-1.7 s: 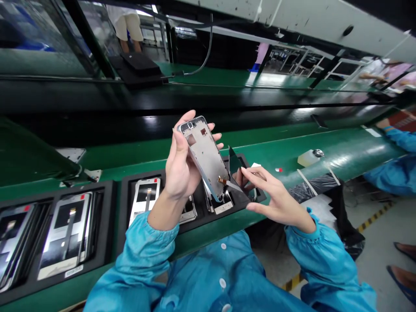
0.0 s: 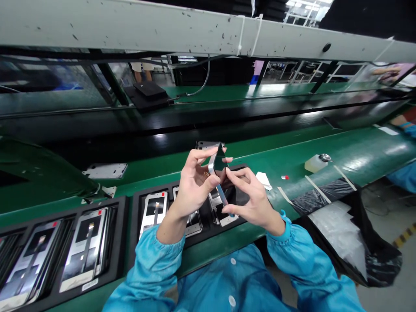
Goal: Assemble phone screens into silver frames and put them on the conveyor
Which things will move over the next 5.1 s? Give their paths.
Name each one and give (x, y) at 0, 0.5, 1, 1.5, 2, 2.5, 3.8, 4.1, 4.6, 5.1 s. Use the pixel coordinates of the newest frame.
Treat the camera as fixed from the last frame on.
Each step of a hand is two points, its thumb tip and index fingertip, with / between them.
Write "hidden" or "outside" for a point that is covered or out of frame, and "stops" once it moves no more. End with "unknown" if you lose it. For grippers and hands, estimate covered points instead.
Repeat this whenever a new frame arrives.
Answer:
silver phone frame: (216, 176) (229, 201) (236, 207) (228, 203) (201, 178) (198, 174) hidden hidden hidden hidden
black phone screen: (222, 171) (230, 200) (236, 207) (229, 203) (200, 179) (204, 174) (248, 138) stops
silver phone frame: (209, 146) (209, 146) (209, 146) (209, 146) (209, 146) (209, 146) (209, 146) (209, 146) (250, 121) (243, 218)
black phone screen: hidden hidden hidden hidden hidden hidden (219, 199) (227, 191) (241, 185) (240, 177)
left hand: (219, 181)/(220, 156) (211, 161)/(238, 169) (223, 169)/(250, 174) (229, 164)/(241, 170) (165, 140)/(187, 143) (147, 143)/(185, 143) (213, 128)/(207, 126) (233, 140)/(231, 133) (217, 114)/(206, 110) (219, 176)/(233, 175)
right hand: (218, 213)/(223, 169) (251, 165)/(224, 168) (254, 172)/(234, 192) (244, 162)/(235, 187) (223, 199)/(227, 221) (210, 205)/(214, 223) (219, 199)/(217, 183) (233, 181)/(226, 177) (249, 177)/(244, 175) (249, 182)/(246, 169)

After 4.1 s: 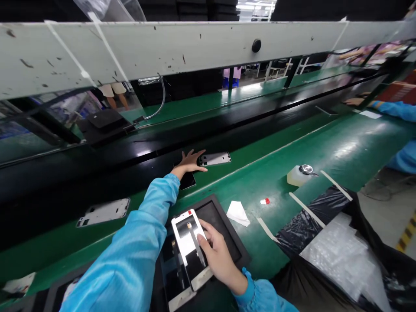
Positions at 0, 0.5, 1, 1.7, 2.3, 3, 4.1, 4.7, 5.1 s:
silver phone frame: (215, 159) (173, 166) (171, 290) (205, 250) (192, 229) hidden outside (146, 253) (137, 257)
black phone screen: (192, 247) (208, 237) (187, 249) (199, 284) (167, 238) hidden (205, 275) (243, 232) (238, 239)
clear film with red tab: hidden hidden hidden (214, 267) (268, 207) (267, 196) hidden hidden hidden
left hand: (205, 161)/(203, 153) (152, 153)/(150, 144) (125, 290)/(180, 242) outside/(199, 290) (163, 303)/(175, 240) unknown
right hand: (196, 232)/(193, 220) (213, 227)/(214, 214) (196, 262)/(200, 226) (214, 286)/(216, 248) (264, 196)/(272, 207) (268, 195)/(273, 199) (202, 298)/(190, 268) (257, 234)/(231, 229) (249, 243)/(228, 234)

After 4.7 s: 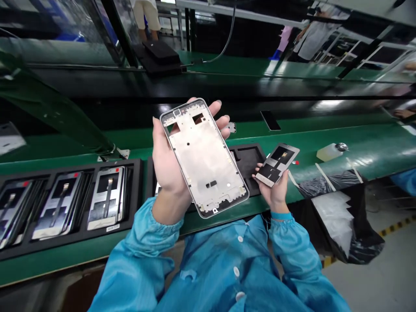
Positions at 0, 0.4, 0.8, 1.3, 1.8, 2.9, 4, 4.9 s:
silver phone frame: (204, 157) (199, 157) (199, 157) (199, 158) (217, 154) (233, 157) (239, 173) (234, 167)
black phone screen: (276, 166) (274, 166) (272, 166) (279, 164) (260, 178) (246, 152) (246, 170) (236, 164)
left hand: (154, 112)/(195, 97) (144, 110)/(193, 96) (142, 109)/(197, 93) (144, 109)/(198, 91) (173, 101)/(204, 90) (223, 142)/(228, 115) (227, 128)/(251, 144) (234, 125)/(243, 139)
right hand: (289, 167)/(266, 163) (286, 167)/(264, 164) (279, 169)/(268, 164) (268, 184)/(269, 163) (262, 216)/(262, 178) (237, 193)/(244, 143) (267, 131)/(228, 149) (256, 132)/(246, 161)

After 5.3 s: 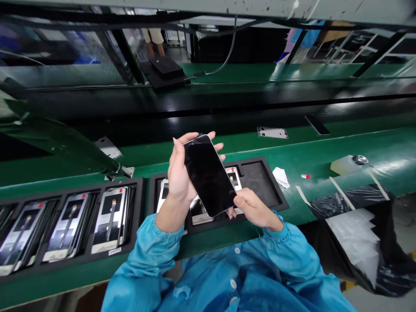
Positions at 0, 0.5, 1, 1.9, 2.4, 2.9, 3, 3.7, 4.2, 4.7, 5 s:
silver phone frame: (209, 175) (202, 170) (206, 167) hidden hidden hidden hidden hidden hidden hidden hidden
black phone screen: (209, 175) (202, 170) (208, 167) (264, 134) (284, 123) stops
silver phone frame: (272, 133) (272, 133) (272, 133) (272, 133) (272, 133) (278, 120) (272, 115) (231, 192) (249, 179) (253, 189) (237, 168)
black phone screen: (231, 180) (231, 180) (231, 180) hidden hidden hidden (227, 174) (262, 155) (275, 158) (283, 174) (258, 144)
left hand: (175, 132)/(196, 136) (152, 134)/(191, 138) (154, 135)/(190, 136) unknown
right hand: (231, 199)/(231, 219) (215, 199)/(223, 216) (204, 209)/(210, 216) (213, 187)/(216, 164) unknown

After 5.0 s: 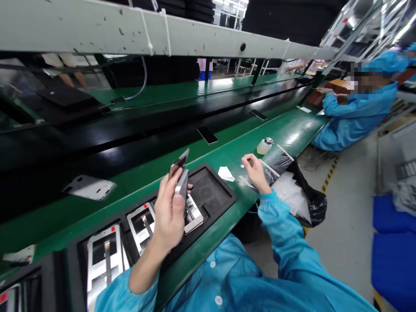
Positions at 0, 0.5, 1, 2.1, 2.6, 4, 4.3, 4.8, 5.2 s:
silver phone frame: (181, 189) (180, 194) (179, 207) (180, 236) (154, 247) (121, 219) (121, 219) (126, 215) (125, 210)
black phone screen: (179, 165) (174, 167) (174, 168) (184, 182) (215, 180) (220, 177) (220, 178) (214, 171) (180, 203)
left hand: (180, 197)/(184, 169) (175, 193)/(178, 170) (164, 187)/(178, 173) (102, 214)/(174, 179) (24, 236)/(130, 178) outside/(94, 172) outside/(76, 176) (9, 217)/(80, 181) (12, 214)/(61, 175)
right hand: (239, 158)/(242, 167) (243, 163)/(246, 166) (242, 164)/(247, 167) (197, 210)/(203, 225) (215, 183)/(209, 180) (219, 187)/(214, 179) (216, 190)/(214, 178) (208, 213)/(199, 184) (192, 237)/(171, 208)

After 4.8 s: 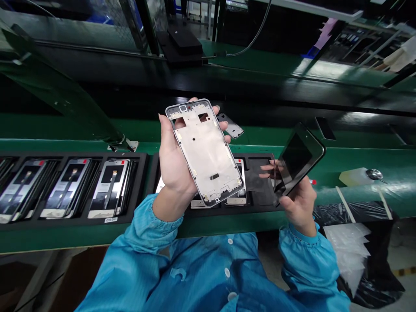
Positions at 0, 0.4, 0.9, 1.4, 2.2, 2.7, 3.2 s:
silver phone frame: (205, 153) (209, 148) (234, 150) (243, 158) (238, 163) (239, 162) (246, 184)
black phone screen: (297, 162) (249, 171) (253, 163) (248, 155) (244, 156) (245, 155) (246, 184)
left hand: (157, 105)/(202, 102) (167, 102)/(197, 88) (219, 131)/(222, 104) (229, 152)/(230, 114) (244, 170)/(246, 128) (247, 171)/(247, 130) (224, 132)/(258, 143)
right hand: (276, 198)/(279, 165) (254, 209)/(257, 172) (252, 200)/(251, 155) (246, 207)/(248, 157) (230, 204)/(241, 155) (227, 202)/(239, 157) (272, 179)/(270, 134)

